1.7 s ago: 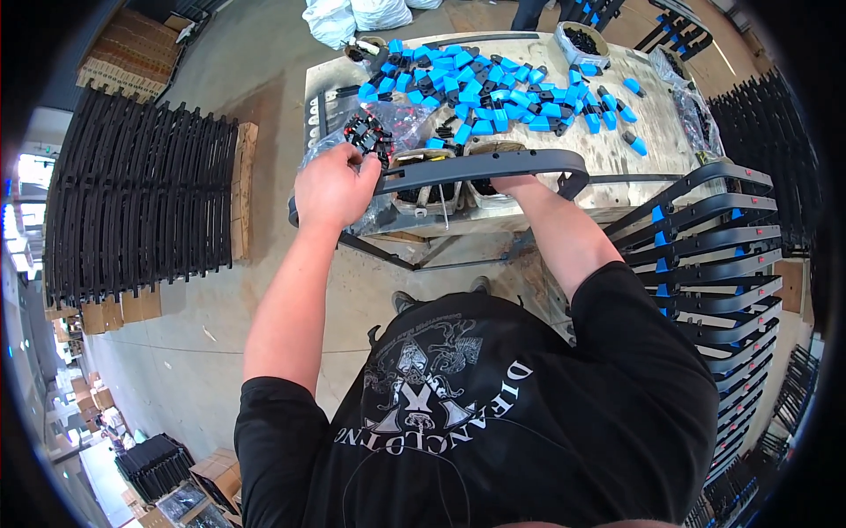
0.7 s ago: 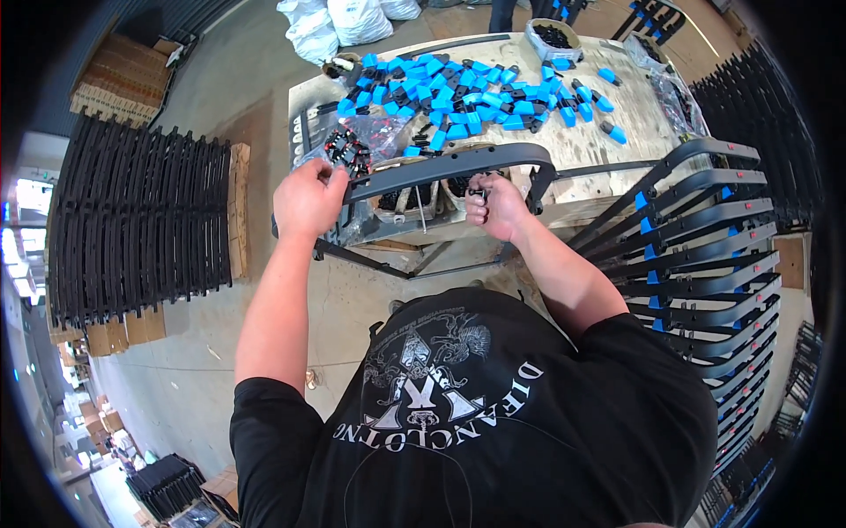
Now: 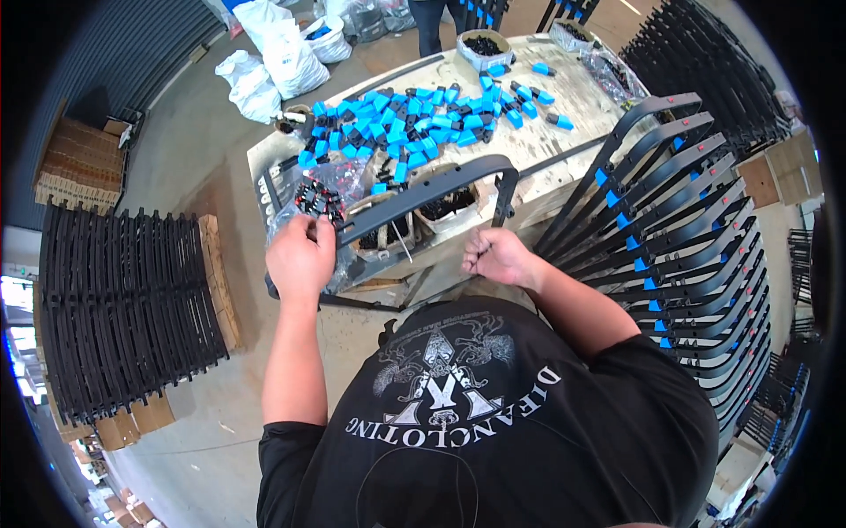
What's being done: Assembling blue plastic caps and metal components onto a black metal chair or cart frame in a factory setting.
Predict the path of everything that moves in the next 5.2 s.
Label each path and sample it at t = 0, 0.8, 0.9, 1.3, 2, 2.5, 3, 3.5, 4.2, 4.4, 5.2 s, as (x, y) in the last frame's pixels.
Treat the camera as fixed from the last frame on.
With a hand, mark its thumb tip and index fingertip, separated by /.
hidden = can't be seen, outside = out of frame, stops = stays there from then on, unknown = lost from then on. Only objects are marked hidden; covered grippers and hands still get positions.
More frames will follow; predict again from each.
blue and black plastic cap: hidden hidden hidden hidden hidden (415, 144) (396, 123) (349, 286) hidden hidden hidden
blue and black plastic cap: hidden hidden hidden hidden hidden hidden (382, 158) (359, 220) (342, 271) stops
handful of black bolts: (477, 251) (502, 266) (504, 268) (514, 274) (566, 297) hidden hidden hidden hidden hidden hidden
left hand: (324, 220)/(314, 230) (338, 228)/(325, 236) (336, 229)/(324, 232) (331, 230)/(324, 231) (434, 146)/(404, 124) (411, 159)/(398, 143) (397, 140)/(376, 124) (358, 287)/(336, 286) (372, 233)/(368, 222) (379, 225)/(380, 211) (367, 222)/(362, 213)
right hand: (478, 246)/(484, 245) (478, 276)/(491, 286) (486, 291)/(494, 288) (512, 276)/(510, 279) (567, 289)/(562, 288) (576, 294)/(573, 294) (567, 274)/(563, 273) (537, 277)/(533, 276) (537, 295)/(534, 293) (540, 297)/(536, 292) (565, 272)/(562, 269)

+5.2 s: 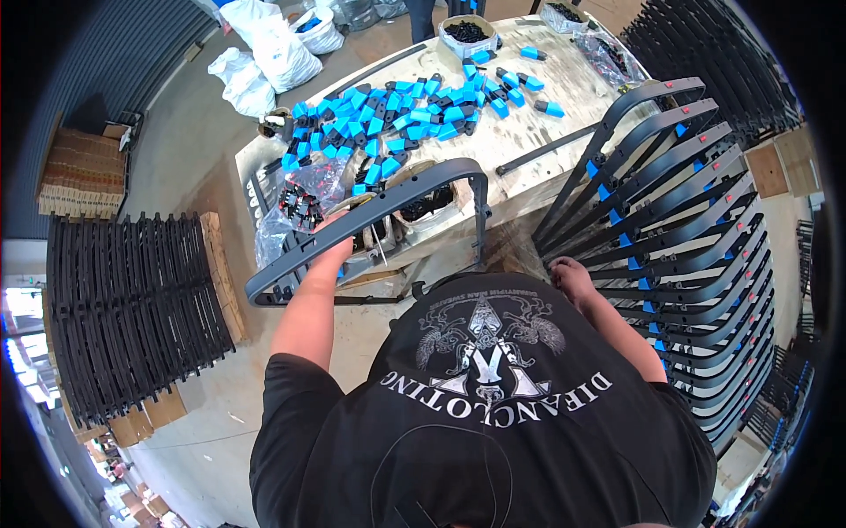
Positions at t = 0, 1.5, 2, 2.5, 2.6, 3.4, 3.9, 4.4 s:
blue and black plastic cap: hidden (333, 267) (333, 267) (337, 265) (333, 267) (503, 238) (503, 231) (499, 230)
handful of black bolts: hidden (457, 249) (470, 242) (506, 245) (514, 244) (505, 214) (495, 211) hidden
left hand: (351, 223)/(346, 212) (445, 250)/(438, 245) (410, 252)/(405, 259) (322, 267)/(308, 266) (323, 271)/(319, 264) (503, 232)/(497, 232) (497, 224)/(492, 224) (495, 231)/(492, 231)
right hand: (553, 270)/(551, 267) (451, 237)/(448, 249) (459, 237)/(463, 242) (506, 235)/(507, 240) (513, 236)/(516, 243) (506, 210)/(506, 216) (494, 206)/(492, 211) (481, 205)/(484, 223)

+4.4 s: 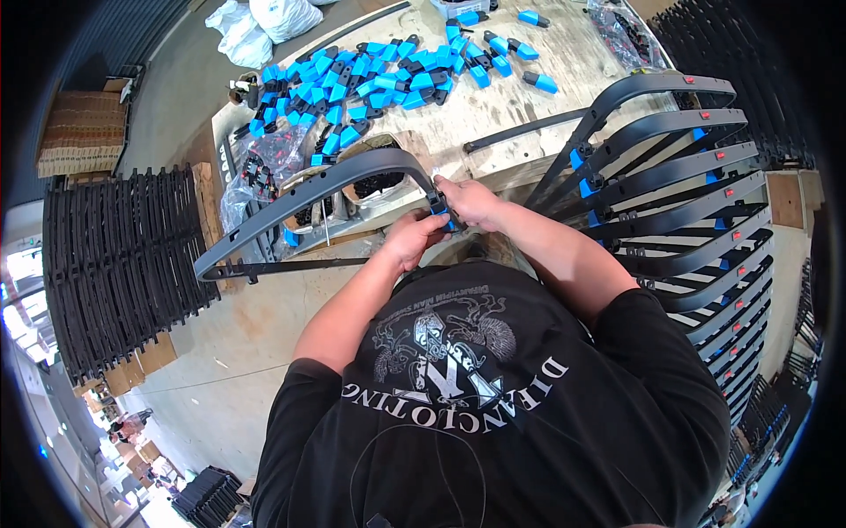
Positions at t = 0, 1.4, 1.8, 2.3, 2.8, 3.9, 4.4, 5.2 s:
blue and black plastic cap: (446, 218) (437, 209) hidden hidden hidden (432, 201) stops
left hand: (446, 216)/(447, 213) (430, 221)/(426, 216) (448, 241)/(446, 221) (435, 229)/(430, 215) (430, 225)/(426, 212) (420, 195)/(424, 211) (428, 206)/(424, 203) (427, 205)/(423, 208)
right hand: (436, 185)/(439, 203) (452, 166)/(448, 204) (446, 171)/(425, 209) (439, 201)/(437, 213) (428, 219)/(428, 217) (440, 203)/(448, 197) stops

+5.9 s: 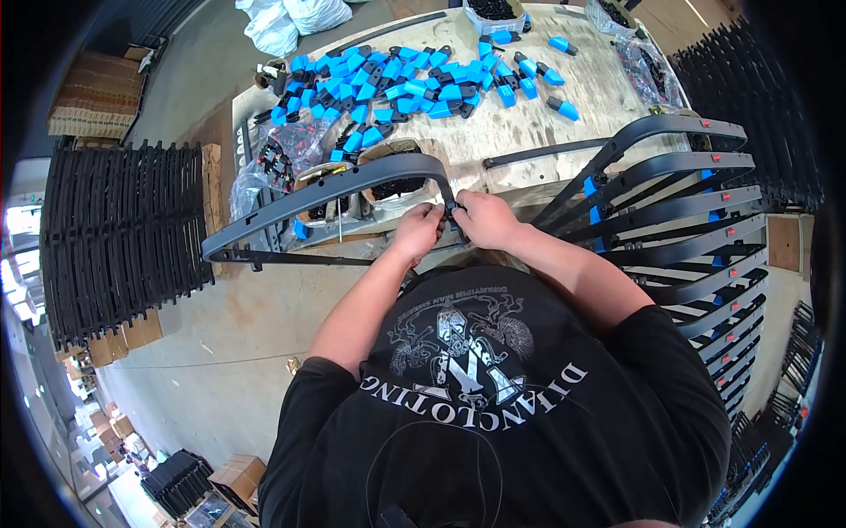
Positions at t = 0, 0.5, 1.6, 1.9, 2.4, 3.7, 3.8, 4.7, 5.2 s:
blue and black plastic cap: hidden hidden hidden (450, 94) (539, 171) (294, 284) (294, 278) (284, 272) (282, 267)
left hand: (441, 210)/(443, 217) (428, 217)/(422, 209) (359, 315)/(358, 313) (361, 332)/(359, 330) (346, 293)/(346, 291) (269, 293)/(269, 291) (268, 287)/(267, 286) (264, 260)/(268, 265) (268, 277)/(264, 260)
right hand: (458, 213)/(465, 209) (464, 213)/(468, 212) (457, 98)/(462, 92) (453, 100)/(461, 90) (548, 166)/(539, 181) (286, 291)/(295, 290) (288, 290)/(300, 283) (276, 278)/(282, 262) (278, 277)/(282, 265)

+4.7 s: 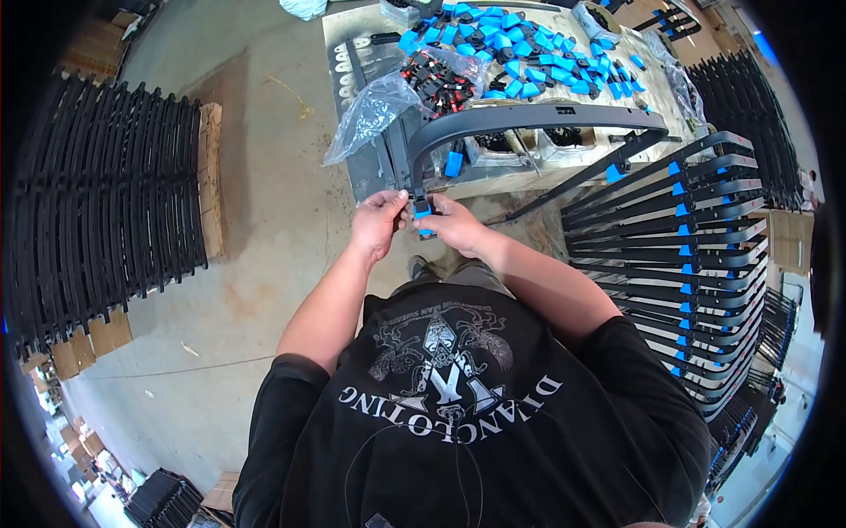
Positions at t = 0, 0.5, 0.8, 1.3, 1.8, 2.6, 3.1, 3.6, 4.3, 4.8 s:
blue and black plastic cap: (423, 214) (420, 208) (421, 208) (420, 210) (417, 205) (439, 204) (425, 202) stops
left hand: (405, 193)/(409, 201) (406, 218)/(396, 197) (403, 205)/(398, 200) (402, 195)/(406, 202) (398, 201)/(400, 205) (440, 227)/(441, 218) (411, 201)/(403, 201) (410, 199)/(399, 207) stops
right hand: (416, 221)/(413, 203) (417, 220)/(411, 208) (413, 222)/(412, 208) (411, 224)/(415, 204) (422, 228)/(422, 210) (449, 218)/(441, 222) (432, 202)/(429, 200) (426, 194)/(427, 203) (427, 172)/(427, 202) (426, 176)/(420, 203)

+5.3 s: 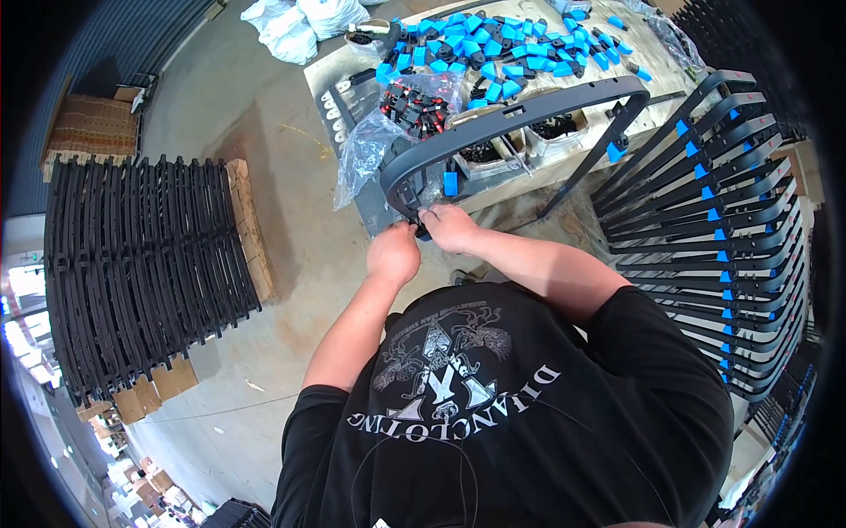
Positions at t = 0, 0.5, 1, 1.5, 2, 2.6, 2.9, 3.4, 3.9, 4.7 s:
yellow and black screwdriver: (508, 143) (508, 143) (508, 143) (508, 143) (461, 168) (494, 187) (480, 222) (400, 262) (386, 238) (391, 236)
metal ratchet wrench: (502, 150) (502, 150) (502, 150) (502, 150) (467, 185) (510, 197) (500, 223) (524, 210) (520, 249) (466, 232)
left hand: (412, 229)/(406, 236) (411, 229)/(405, 237) (412, 228)/(406, 235) (411, 228)/(405, 234) (410, 227)/(405, 234) (429, 252)/(426, 249) (466, 226)/(468, 208) (402, 261)/(394, 256) (388, 229)/(389, 231) (393, 228)/(385, 222)
right hand: (422, 212)/(426, 218) (432, 192)/(450, 199) (456, 197)/(462, 185) (453, 192)/(450, 181) (465, 193)/(472, 167) (523, 206)/(504, 201) (515, 238)/(498, 231) (523, 225)/(518, 220) (518, 267)/(513, 263) (460, 245)/(465, 245)

